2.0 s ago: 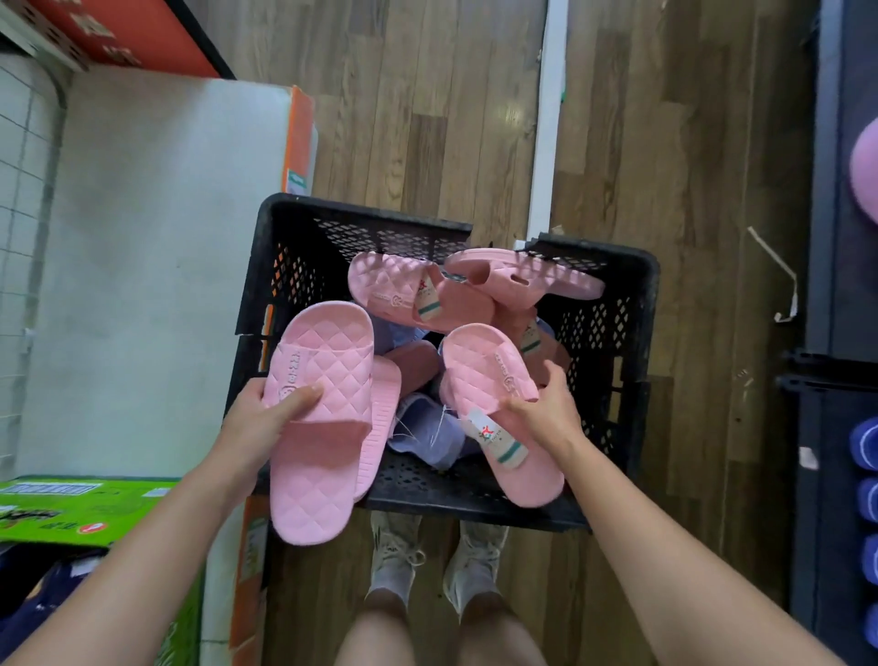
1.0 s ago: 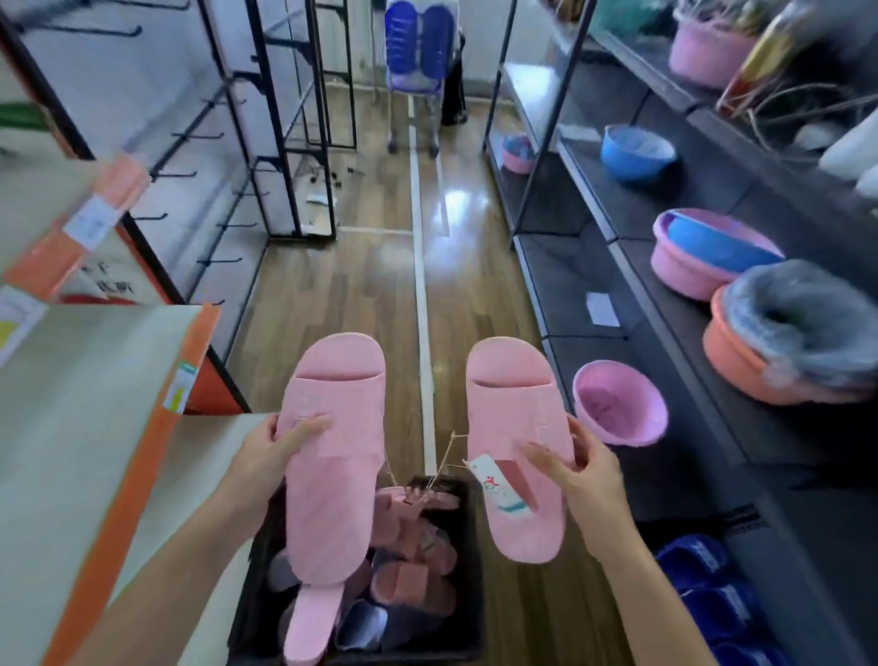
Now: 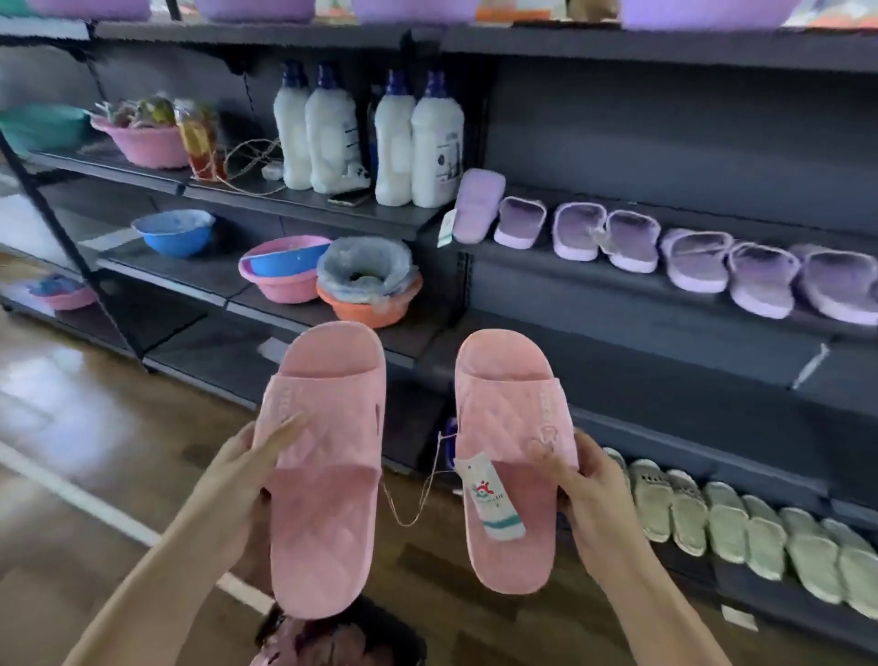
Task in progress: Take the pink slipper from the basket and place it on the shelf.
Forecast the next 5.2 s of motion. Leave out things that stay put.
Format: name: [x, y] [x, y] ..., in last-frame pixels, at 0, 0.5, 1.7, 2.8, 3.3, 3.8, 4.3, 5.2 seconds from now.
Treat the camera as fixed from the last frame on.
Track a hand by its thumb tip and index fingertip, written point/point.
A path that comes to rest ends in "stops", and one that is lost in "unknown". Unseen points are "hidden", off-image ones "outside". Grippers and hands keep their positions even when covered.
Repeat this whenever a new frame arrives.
pink quilted slipper: [325, 467] [651, 532] [681, 422] [504, 369] [470, 343] stops
pink quilted slipper: [510, 460] outside [876, 462] [568, 375] [515, 362] [504, 363] stops
left hand: [321, 413]/[320, 418] [650, 463]/[648, 472] [683, 363]/[650, 380] [492, 347]/[494, 353] [468, 322]/[464, 330] [462, 330]/[460, 337] [469, 334]/[467, 325] [471, 419]/[451, 394]
right hand: [529, 444]/[538, 423] outside outside [574, 358]/[579, 358] [521, 348]/[529, 353] [509, 347]/[522, 355] [522, 345]/[536, 334] [551, 394]/[535, 363]

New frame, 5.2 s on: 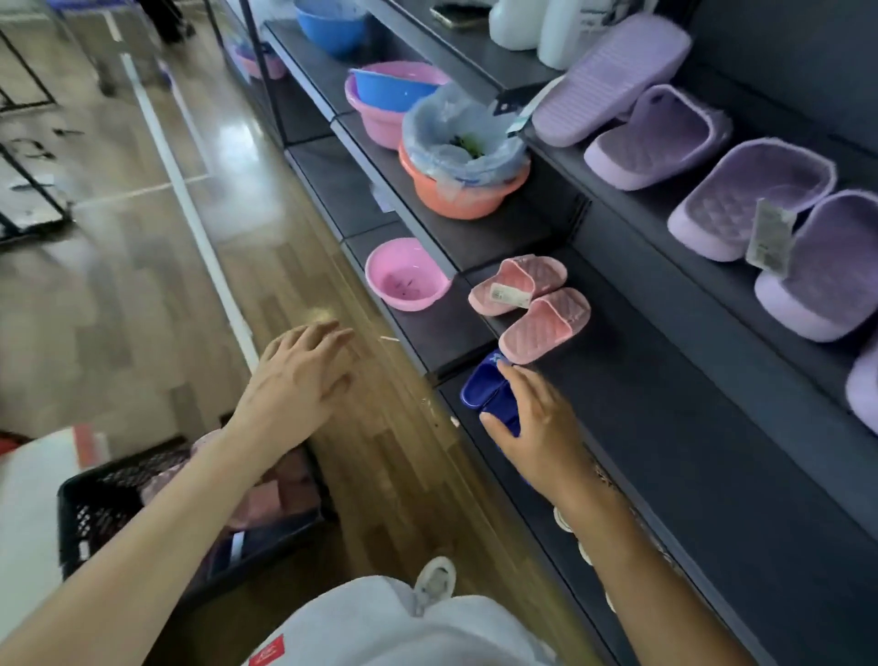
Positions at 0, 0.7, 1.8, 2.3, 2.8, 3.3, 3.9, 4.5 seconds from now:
pink slipper with ribbed sole: hidden [155, 576] [155, 576] [155, 576] [167, 582] [203, 545] [233, 534] [223, 532]
pink quilted slipper: hidden hidden [88, 532] [88, 532] [88, 532] [88, 532] [137, 544] [145, 538]
left hand: [349, 378]/[350, 333] outside outside [107, 572]/[105, 555] [157, 583]/[157, 587] [178, 553]/[181, 542] [166, 575]/[153, 571] [177, 562]/[163, 565]
right hand: [480, 410]/[498, 357] [74, 638]/[78, 546] [44, 554]/[49, 511] [152, 543]/[164, 515] [183, 551]/[194, 528] [189, 532]/[207, 524] [215, 523]/[235, 506] [209, 519]/[223, 506]

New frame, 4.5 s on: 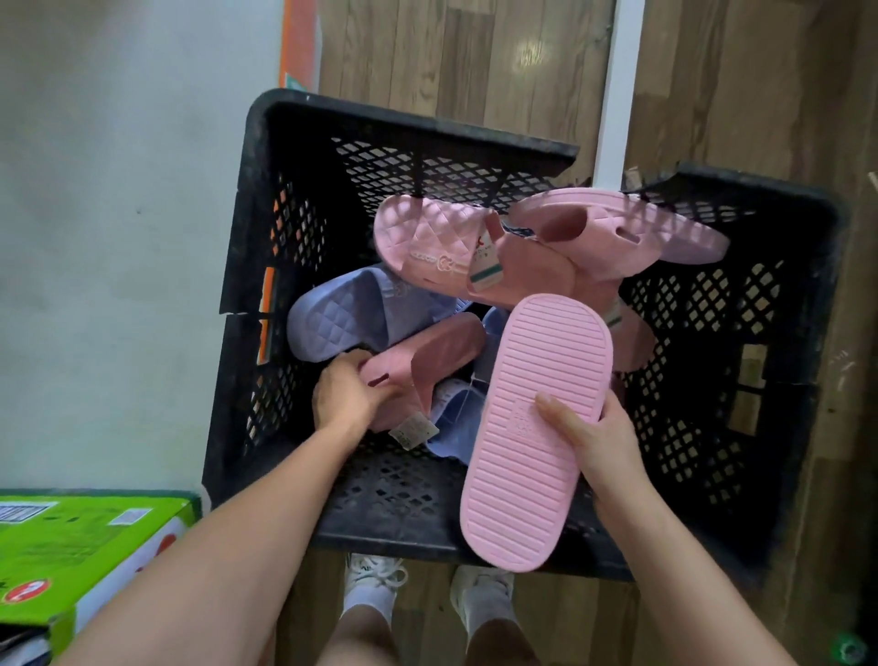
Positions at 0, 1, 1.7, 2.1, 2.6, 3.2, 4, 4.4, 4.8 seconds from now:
pink slipper with ribbed sole: [536, 431] outside hidden hidden hidden hidden hidden hidden hidden
left hand: [404, 385]/[377, 367] [339, 560]/[242, 494] unknown

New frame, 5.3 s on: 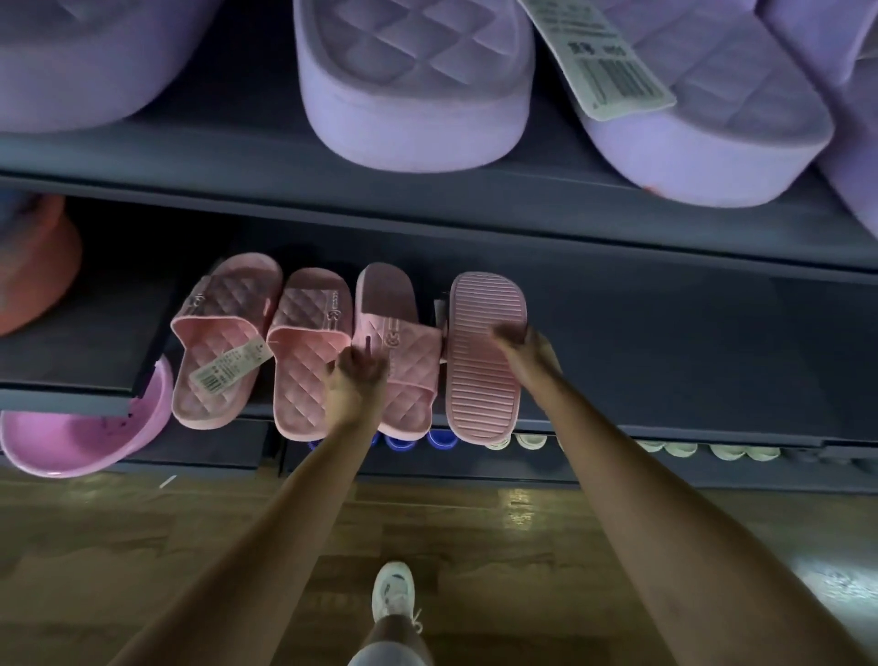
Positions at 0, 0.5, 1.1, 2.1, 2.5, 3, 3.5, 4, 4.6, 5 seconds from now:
left hand: [386, 355]/[359, 351] [371, 505]/[355, 468] outside unknown
right hand: [483, 322]/[502, 327] [503, 483]/[527, 429] outside unknown

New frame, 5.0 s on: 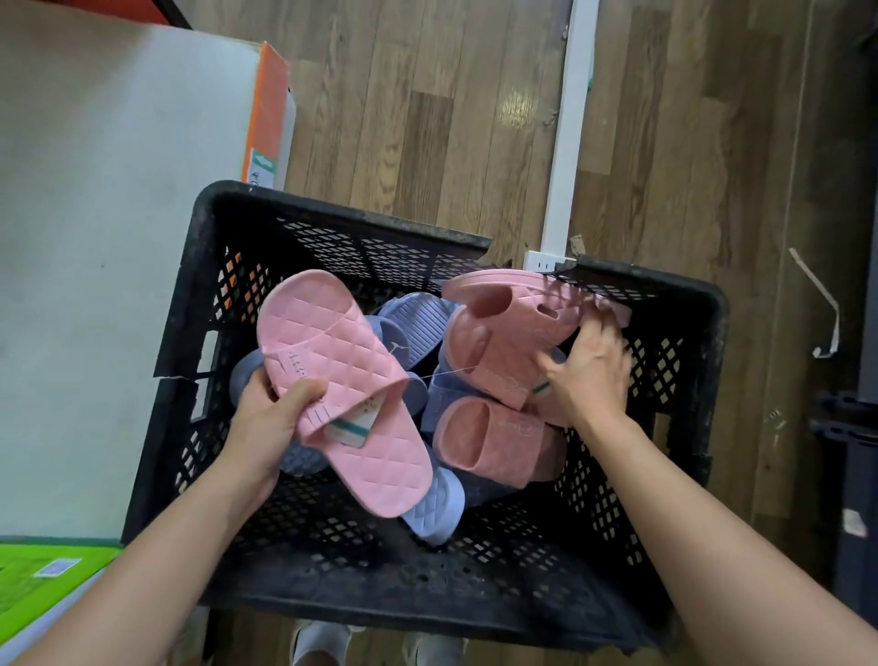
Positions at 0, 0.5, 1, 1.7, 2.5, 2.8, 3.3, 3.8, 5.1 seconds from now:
pink quilted slipper with tag: [343, 393] [297, 411] [273, 405] outside hidden hidden hidden hidden outside
pink slipper with side slot: [528, 305] [503, 304] [499, 311] [709, 430] hidden hidden hidden hidden hidden
left hand: [327, 385]/[315, 355] [280, 415]/[271, 367] [253, 414]/[248, 363] unknown
right hand: [534, 348]/[591, 296] [498, 326]/[577, 298] [490, 331]/[534, 309] [807, 517]/outside unknown

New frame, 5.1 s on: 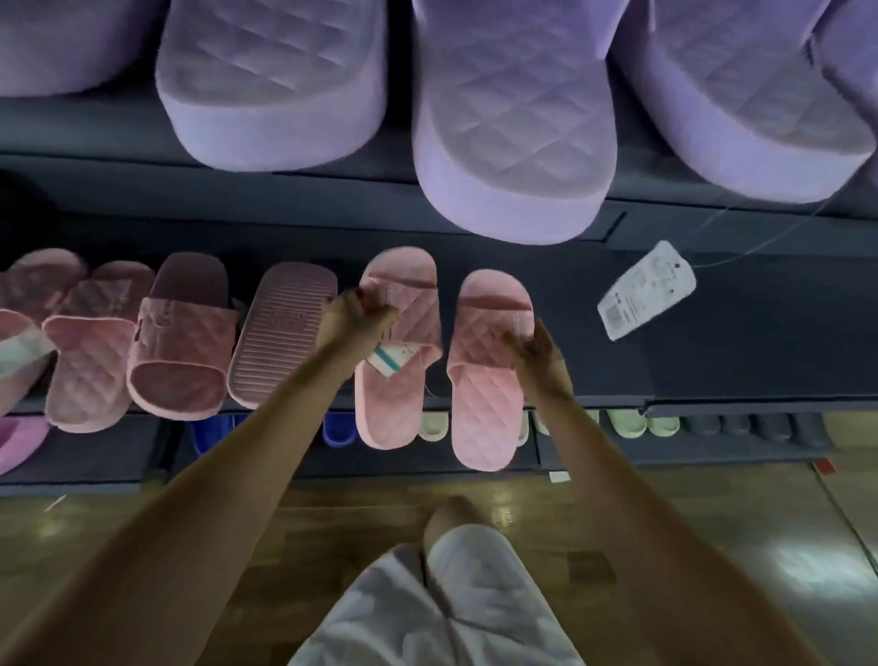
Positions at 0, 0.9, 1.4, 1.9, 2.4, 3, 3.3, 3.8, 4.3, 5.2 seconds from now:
pink quilted slipper with tag: [397, 347] [385, 333] [385, 333] [385, 333] [385, 333] [385, 333] [385, 333] hidden hidden hidden
pink slipper with side slot: [488, 368] [457, 349] [457, 349] [457, 349] [457, 349] hidden hidden hidden hidden hidden
left hand: [389, 307]/[384, 318] [327, 378]/[324, 324] [228, 545]/[214, 425] outside unknown
right hand: [495, 323]/[516, 313] [470, 380]/[493, 326] [487, 533]/[496, 425] outside/[511, 528] unknown

